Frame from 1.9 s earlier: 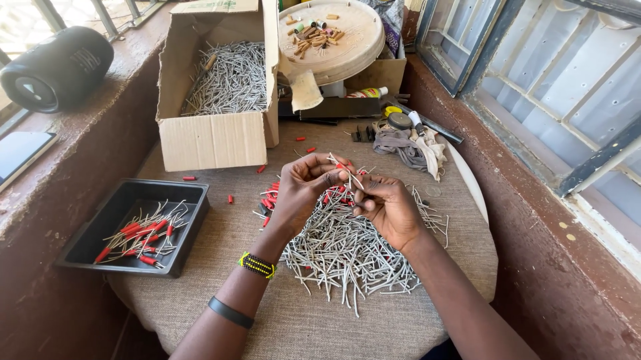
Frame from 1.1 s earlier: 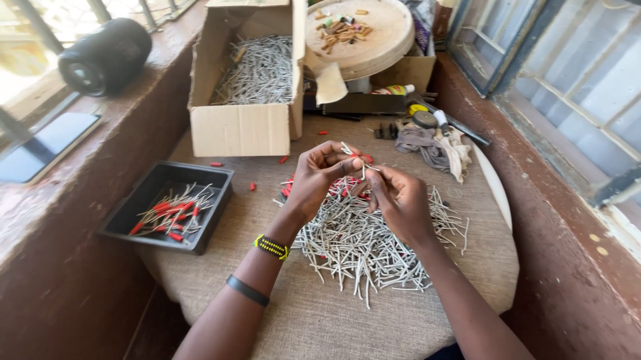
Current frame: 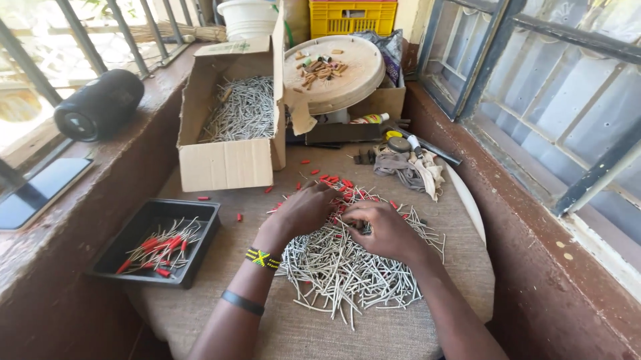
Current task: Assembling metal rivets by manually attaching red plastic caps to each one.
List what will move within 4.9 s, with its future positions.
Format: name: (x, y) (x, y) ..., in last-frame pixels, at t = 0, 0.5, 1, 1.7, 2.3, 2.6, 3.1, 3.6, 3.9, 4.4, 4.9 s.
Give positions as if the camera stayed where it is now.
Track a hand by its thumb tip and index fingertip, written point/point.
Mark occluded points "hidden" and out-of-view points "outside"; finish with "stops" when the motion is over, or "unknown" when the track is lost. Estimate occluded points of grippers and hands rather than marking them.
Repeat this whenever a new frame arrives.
left hand: (335, 209)/(339, 201) (318, 193)/(324, 188) (320, 210)/(319, 210) (302, 210)/(311, 203) (308, 212)/(310, 212) (306, 205)/(304, 203) (313, 178)/(310, 174) (318, 183)/(320, 171) (321, 183)/(321, 173) stops
right hand: (346, 231)/(342, 224) (358, 206)/(351, 191) (339, 229)/(335, 217) (349, 232)/(337, 227) (329, 240)/(320, 229) (326, 282)/(311, 233) (339, 220)/(338, 214) (332, 244)/(314, 227) (342, 243)/(325, 228) (350, 215)/(342, 210) (355, 205)/(346, 188)

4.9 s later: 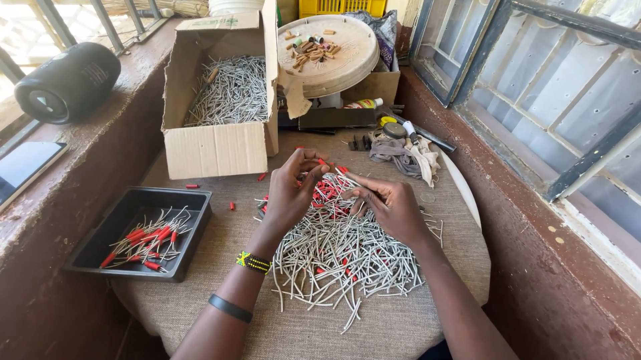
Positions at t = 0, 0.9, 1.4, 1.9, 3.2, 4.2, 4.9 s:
red plastic cap: (322, 163) (327, 165) (326, 168) (328, 170) (336, 169) (346, 179) (334, 171)
grey wire rivet: hidden hidden hidden hidden (361, 171) (362, 182) (374, 184)
left hand: (327, 167)/(326, 157) (324, 159)/(327, 157) (324, 164)/(326, 163) (327, 166)/(328, 165) (329, 169)/(333, 163) (343, 180)/(343, 171) (331, 168)/(332, 171)
right hand: (357, 192)/(347, 174) (353, 197)/(349, 193) (378, 232)/(367, 219) (367, 243)/(357, 215) (365, 173)/(361, 166) (359, 184)/(355, 177) (370, 183)/(366, 170)

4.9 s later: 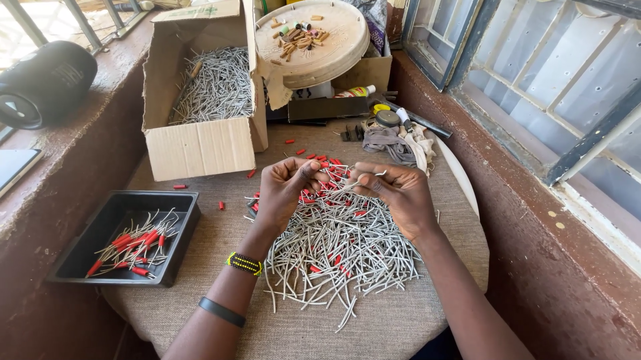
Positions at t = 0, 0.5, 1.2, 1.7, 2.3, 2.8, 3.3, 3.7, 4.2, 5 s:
red plastic cap: (324, 165) (331, 170) (331, 169) (338, 177) (329, 169) (333, 173) (335, 176) (343, 181) (340, 178) (338, 178)
grey wire rivet: (365, 177) (359, 169) (359, 169) (351, 177) (346, 168) (345, 175) stops
left hand: (319, 163)/(322, 166) (327, 167)/(329, 172) (326, 167)/(330, 169) (335, 174)/(338, 176) (323, 164)/(326, 172) (329, 168)/(331, 177) (330, 170)/(333, 178) (342, 179)/(343, 179) (336, 175)/(337, 176) (340, 186)/(338, 174)
right hand: (360, 176)/(356, 163) (372, 169)/(368, 157) (369, 169)/(367, 159) (349, 180)/(347, 169) (373, 176)/(364, 165) (352, 180)/(353, 176) (356, 180)/(355, 172) (351, 184)/(350, 173) (359, 176)/(360, 175) (346, 192)/(353, 158)

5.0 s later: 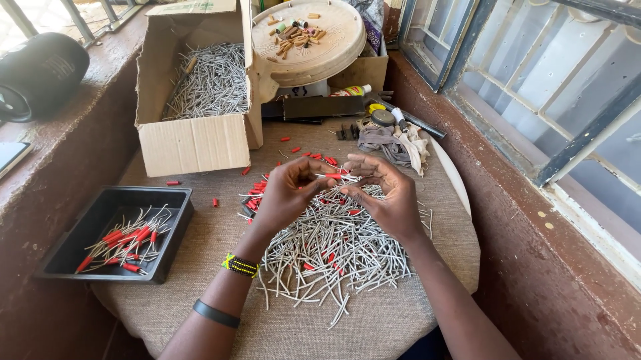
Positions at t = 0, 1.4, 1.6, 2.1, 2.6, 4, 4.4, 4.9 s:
red plastic cap: (334, 176) hidden hidden hidden hidden (306, 156) (315, 160) (318, 162)
grey wire rivet: (342, 176) hidden hidden hidden hidden (310, 151) (314, 158) (320, 165)
left hand: (336, 185)/(334, 173) (301, 197)/(301, 196) (306, 200)/(302, 202) (305, 195)/(298, 198) (304, 167)/(296, 171) (302, 155)/(303, 161) (310, 153)/(322, 155) (312, 154)/(323, 153)
right hand: (341, 190)/(349, 156) (346, 192)/(338, 193) (344, 198)/(339, 195) (344, 199)/(342, 200) (328, 220)/(316, 199) (341, 212)/(331, 197) (336, 212)/(332, 209) (346, 184)/(345, 174)

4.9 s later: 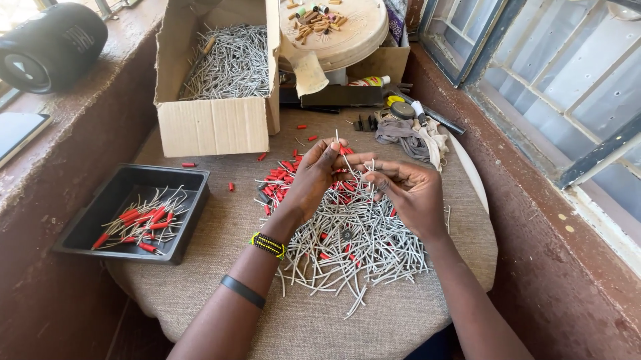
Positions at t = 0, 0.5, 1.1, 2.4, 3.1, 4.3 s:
red plastic cap: (343, 151) (350, 156) (353, 159) (357, 159) (361, 160) (333, 141)
grey wire rivet: (344, 154) (351, 158) (354, 161) (358, 161) (361, 163) (334, 144)
grey wire rivet: (373, 175) (368, 176) (366, 169) (367, 168) (368, 168) (339, 146)
left hand: (337, 143)/(347, 142) (343, 148)/(354, 148) (348, 150)/(355, 153) (353, 152)/(360, 157) (358, 150)/(365, 154) (327, 136)/(334, 134)
right hand: (371, 175)/(370, 165) (374, 174)/(371, 161) (380, 171)/(377, 166) (381, 174)/(375, 171) (380, 172)/(375, 168) (346, 209)/(347, 203)

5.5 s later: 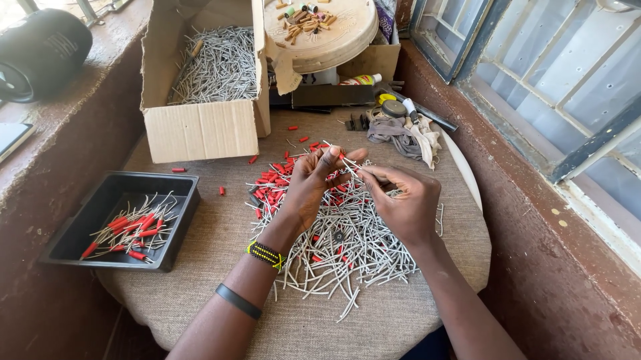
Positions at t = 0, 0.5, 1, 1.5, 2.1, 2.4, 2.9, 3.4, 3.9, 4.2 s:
left hand: (340, 146)/(347, 154) (342, 147)/(350, 151) (354, 154)/(359, 155) (351, 149)/(357, 145) (353, 158)/(361, 161) (348, 151)/(355, 155) (149, 179)/(152, 181) (268, 170)/(267, 169) (260, 180)/(264, 178) (280, 158)/(283, 157)
right hand: (364, 167)/(360, 165) (367, 168)/(361, 169) (361, 175)/(361, 177) (360, 171)/(358, 177) (351, 176)/(348, 186) (351, 173)/(344, 174) (356, 177)/(349, 186) (338, 202)/(334, 194) (336, 233)/(327, 210) (341, 219)/(341, 209)

